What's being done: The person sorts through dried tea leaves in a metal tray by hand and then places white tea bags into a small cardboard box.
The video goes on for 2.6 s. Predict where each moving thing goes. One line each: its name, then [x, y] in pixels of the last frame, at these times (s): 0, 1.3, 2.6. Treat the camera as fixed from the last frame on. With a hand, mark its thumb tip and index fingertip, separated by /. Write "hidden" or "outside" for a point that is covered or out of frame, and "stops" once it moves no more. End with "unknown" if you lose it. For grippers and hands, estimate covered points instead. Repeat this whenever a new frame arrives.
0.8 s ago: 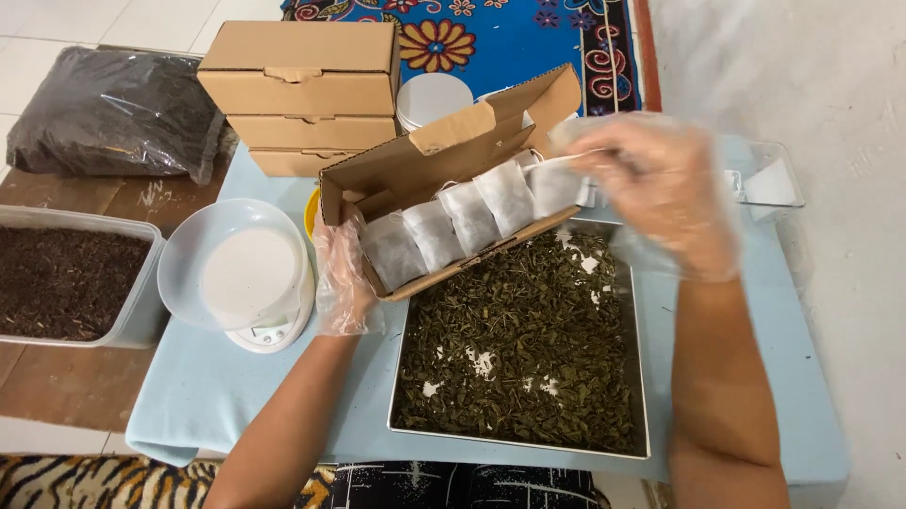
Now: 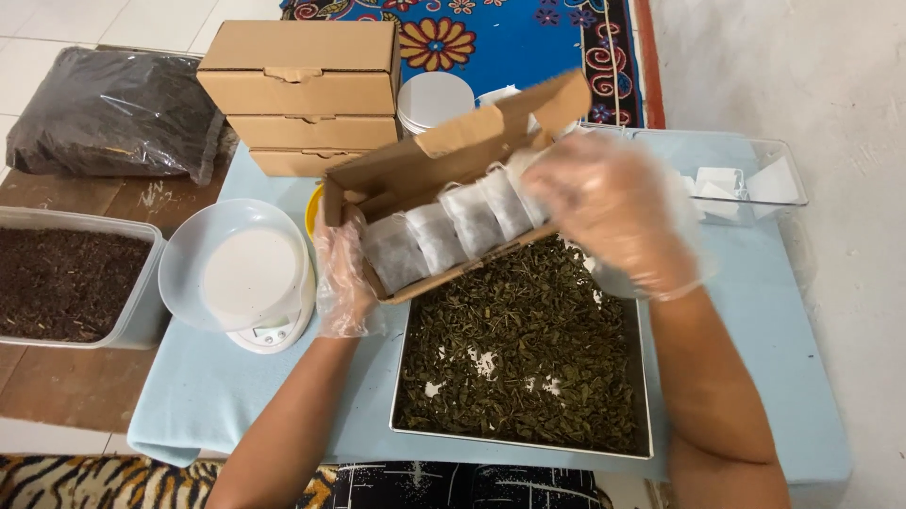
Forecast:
open cardboard box: [453, 194] [463, 188] [501, 207]
white tea bag: [535, 184] [547, 183] [563, 215]
left hand: [348, 203]/[350, 185] [360, 217]/[367, 196] [393, 234]/[403, 210]
right hand: [537, 166]/[529, 160] [648, 109]/[655, 115] [437, 287]/[421, 266]

